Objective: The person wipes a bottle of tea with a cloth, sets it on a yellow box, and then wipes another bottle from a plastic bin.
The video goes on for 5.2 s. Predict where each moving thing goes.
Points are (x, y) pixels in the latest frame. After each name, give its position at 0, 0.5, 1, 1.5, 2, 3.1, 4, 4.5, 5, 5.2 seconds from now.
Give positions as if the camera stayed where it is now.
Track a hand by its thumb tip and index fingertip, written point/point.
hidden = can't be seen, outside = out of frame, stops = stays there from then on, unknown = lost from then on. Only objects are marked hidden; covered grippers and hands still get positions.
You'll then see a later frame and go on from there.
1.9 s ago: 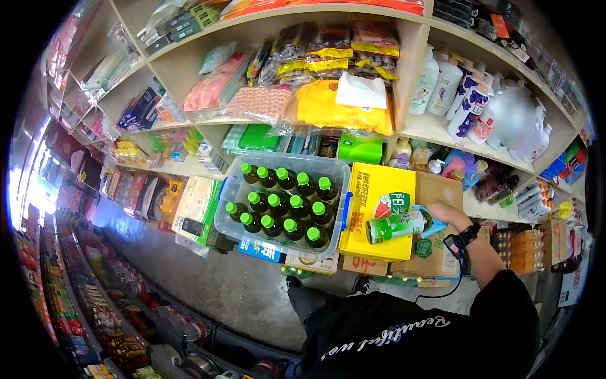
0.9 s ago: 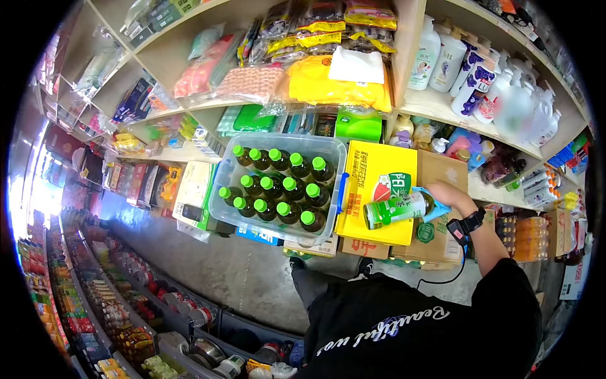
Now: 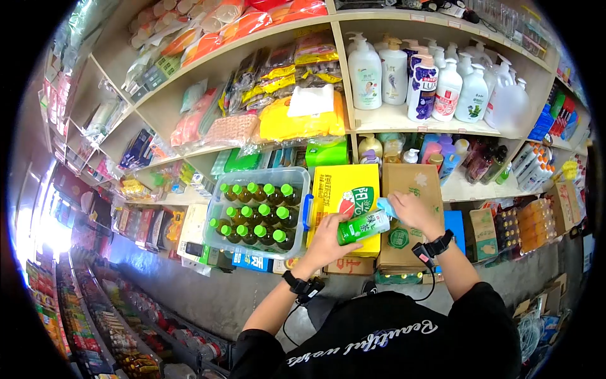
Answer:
green-labeled tea bottle: (370, 225) (367, 227) (355, 229) (361, 225) (361, 225) (355, 227) (359, 225) stops
light blue cloth: (385, 207) (392, 216) (352, 227) (378, 216) (377, 217) (375, 216) (376, 216) (379, 215) (388, 205) (384, 207)
right hand: (390, 200)/(391, 201) (391, 220)/(388, 206) (351, 225)/(350, 223) (376, 215)/(374, 209) (374, 212)/(374, 207) (374, 210)/(377, 207) (374, 209)/(376, 207) (378, 210)/(378, 205) (389, 194)/(395, 204) (388, 198)/(395, 210)

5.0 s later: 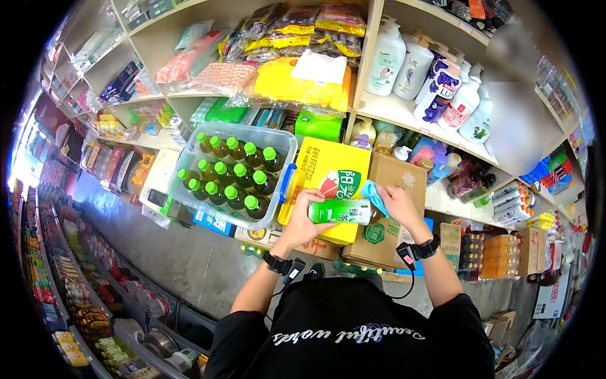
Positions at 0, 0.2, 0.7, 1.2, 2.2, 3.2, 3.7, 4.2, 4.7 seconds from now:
light blue cloth: (373, 197) (369, 198) (376, 205) (335, 209) (370, 207) (370, 207) (335, 209) (362, 206) (351, 209)
left hand: (333, 225)/(321, 200) (333, 222)/(319, 201) (335, 225)/(323, 202) (336, 229)/(321, 200) (335, 226)/(314, 187) (336, 227)/(315, 187) (336, 226)/(312, 186) (338, 226)/(316, 189) (337, 227)/(319, 190)
right hand: (378, 186)/(380, 198) (377, 191)/(379, 203) (379, 201)/(378, 196) (335, 210)/(333, 204) (371, 205)/(372, 200) (368, 207)/(367, 201) (333, 208)/(332, 202) (363, 202)/(363, 196) (349, 205)/(350, 200)

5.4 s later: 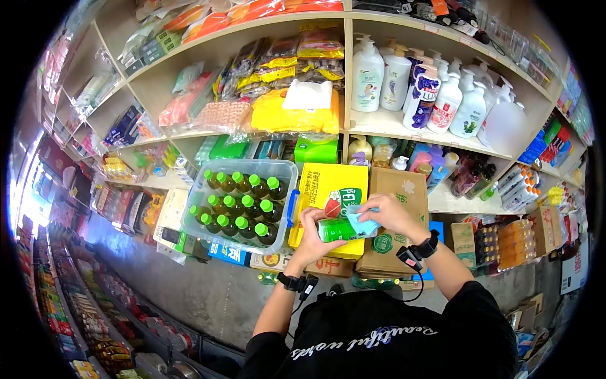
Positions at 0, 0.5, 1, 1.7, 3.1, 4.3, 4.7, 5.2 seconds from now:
light blue cloth: (363, 224) (373, 215) (364, 212) (357, 222) (374, 224) (366, 222) (380, 223) (377, 210)
left hand: (343, 241)/(322, 210) (343, 241)/(329, 220) (331, 225)/(317, 212) (347, 239)/(326, 202) (344, 241)/(331, 216) (343, 237)/(318, 201) (340, 226)/(328, 211) (338, 232)/(321, 223)
right hand: (361, 221)/(361, 214) (373, 211)/(374, 206) (366, 214)/(364, 208) (356, 219)/(354, 215) (374, 231)/(373, 222) (367, 217)/(367, 213) (381, 217)/(380, 214) (381, 205)/(380, 199)

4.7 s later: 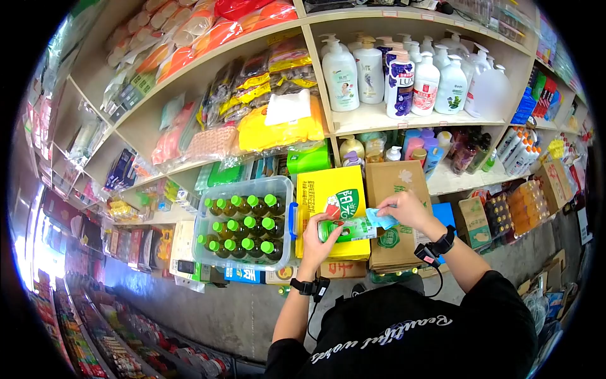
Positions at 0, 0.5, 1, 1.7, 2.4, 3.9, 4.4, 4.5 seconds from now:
light blue cloth: (381, 219) (374, 207) (366, 224) (325, 227) (370, 223) (346, 222) (329, 227) (340, 224)
left hand: (341, 230)/(328, 218) (340, 236)/(322, 231) (345, 241)/(323, 212) (344, 240)/(314, 206) stops
right hand: (380, 213)/(379, 210) (377, 202)/(375, 196) (364, 218)/(364, 215) (323, 227)/(323, 225) (370, 218)/(370, 214) (343, 219)/(342, 215) (329, 224)/(328, 219) (339, 221)/(339, 216)

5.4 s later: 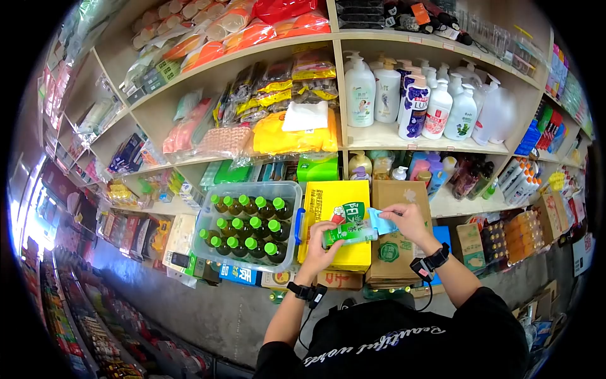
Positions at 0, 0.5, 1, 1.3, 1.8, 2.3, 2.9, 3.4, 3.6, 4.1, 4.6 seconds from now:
light blue cloth: (382, 222) (370, 230) (330, 236) (353, 232) (383, 225) (385, 223) (379, 226) (349, 229) (334, 231) (347, 231) (347, 230)
left hand: (342, 241)/(334, 227) (351, 247)/(324, 215) (348, 244)/(314, 213) (351, 246)/(320, 213) (348, 243)/(335, 224) (345, 241)/(334, 227) (351, 246)/(324, 213) (348, 245)/(322, 213) (348, 244)/(319, 212) (347, 245)/(327, 216) (346, 244)/(333, 218)
right hand: (383, 215)/(381, 213) (369, 226)/(369, 221) (327, 231)/(328, 227) (353, 227)/(354, 224) (383, 220)/(385, 216) (386, 218)/(388, 220) (383, 221)/(380, 217) (348, 226)/(346, 223) (333, 227)/(332, 225) (347, 224)/(347, 222) (348, 222)/(347, 222)

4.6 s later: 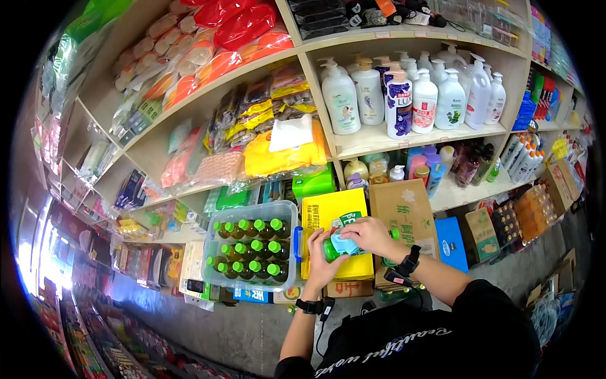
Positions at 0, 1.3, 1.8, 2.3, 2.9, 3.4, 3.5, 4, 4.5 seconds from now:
light blue cloth: (344, 244) (344, 243) (344, 243) (344, 244) (344, 244) (368, 226) (371, 230) (366, 234) (364, 234)
right hand: (344, 236)/(343, 235) (344, 236)/(343, 235) (343, 236)/(342, 234) (343, 237)/(342, 234) (343, 236)/(343, 234) (368, 222)/(368, 218) (371, 226)/(373, 224) (365, 225)/(377, 234) (365, 226)/(375, 235)

